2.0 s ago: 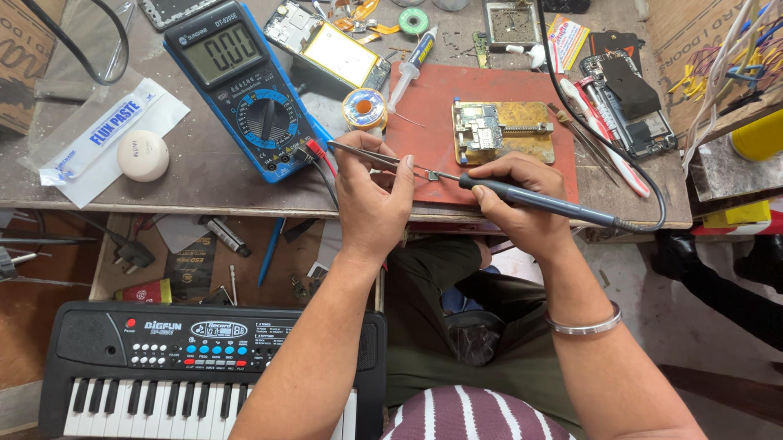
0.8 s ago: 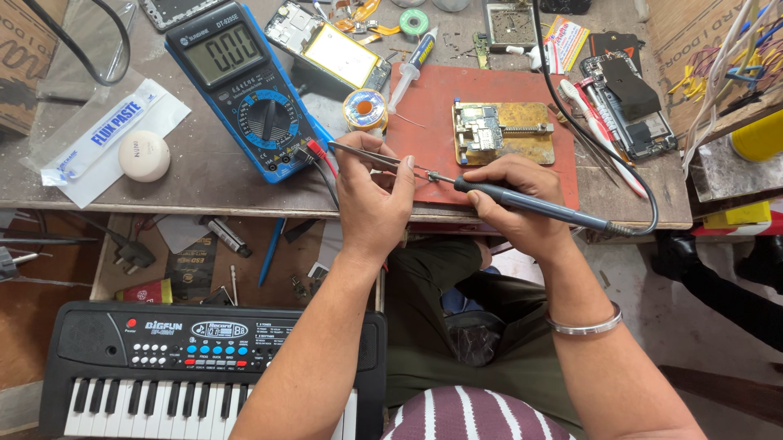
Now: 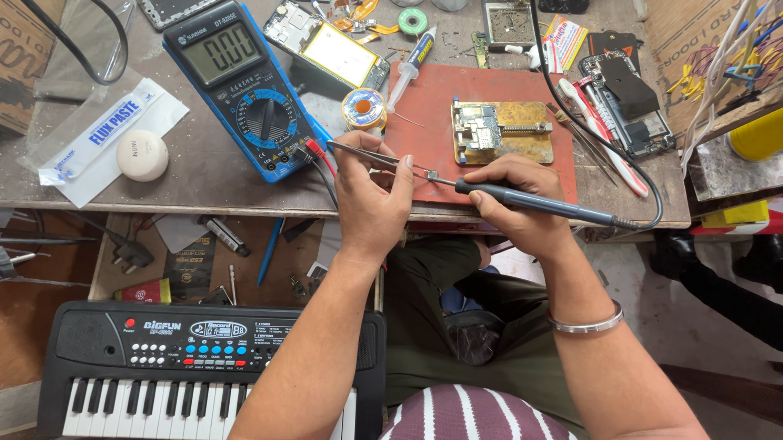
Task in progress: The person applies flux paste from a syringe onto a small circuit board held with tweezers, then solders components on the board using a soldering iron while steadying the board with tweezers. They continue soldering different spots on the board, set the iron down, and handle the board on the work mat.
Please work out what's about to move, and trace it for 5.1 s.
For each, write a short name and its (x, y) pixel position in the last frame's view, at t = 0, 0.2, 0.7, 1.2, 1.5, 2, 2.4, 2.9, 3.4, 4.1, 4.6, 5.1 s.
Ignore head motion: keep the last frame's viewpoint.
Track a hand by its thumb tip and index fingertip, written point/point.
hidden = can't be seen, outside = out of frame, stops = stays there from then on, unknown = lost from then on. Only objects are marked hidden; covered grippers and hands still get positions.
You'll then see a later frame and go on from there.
blue-grey soldering iron: (531, 202) (531, 202) (531, 202) (535, 204) (535, 204) (535, 204) (539, 204) (545, 198) (547, 199) (540, 194) stops
right hand: (474, 194)/(471, 179) (475, 194)/(472, 179) (476, 197)/(472, 182) (479, 199)/(474, 184) (479, 198)/(474, 185) (480, 198)/(475, 185) (484, 198)/(481, 184) (485, 189)/(486, 174) (483, 187)/(487, 175) (475, 186)/(478, 173) stops

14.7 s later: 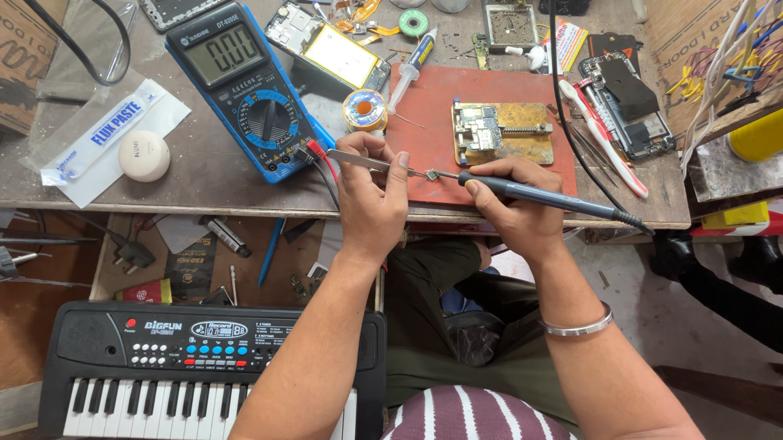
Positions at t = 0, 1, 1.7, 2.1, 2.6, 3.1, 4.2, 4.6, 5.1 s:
metal tweezers: hidden hidden (376, 163) (371, 166) (367, 176) (365, 197) (367, 195) (374, 177) (379, 159)
blue-grey soldering iron: (532, 194) (532, 192) (540, 194) (541, 198) (551, 217) (564, 247) (563, 214) (564, 203) (558, 190)
right hand: (470, 183)/(474, 169) (468, 181)/(474, 167) (476, 178)/(486, 165) (476, 181)/(486, 167) (479, 194)/(488, 181) (494, 212)/(505, 200) (492, 213)/(494, 192) (495, 199)/(498, 181) (491, 182)/(496, 170)

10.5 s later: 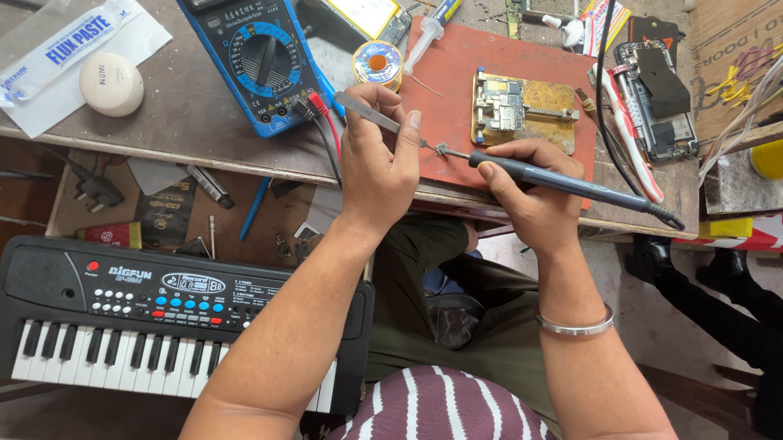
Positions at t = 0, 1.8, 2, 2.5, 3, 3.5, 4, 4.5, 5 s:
metal tweezers: (383, 121) hidden (382, 121) (381, 122) (381, 121) (381, 122) (376, 123) (381, 119) (389, 106)
blue-grey soldering iron: (555, 181) (560, 181) (558, 180) (557, 179) (557, 179) (565, 182) (560, 179) (552, 164) (559, 151)
right hand: (484, 165)/(495, 153) (490, 164)/(499, 154) (489, 164)/(498, 153) (487, 162)/(498, 151) (487, 161)/(497, 150) (492, 164)/(502, 155) (493, 160)/(504, 151) (491, 144)/(502, 134) (499, 134)/(515, 124)

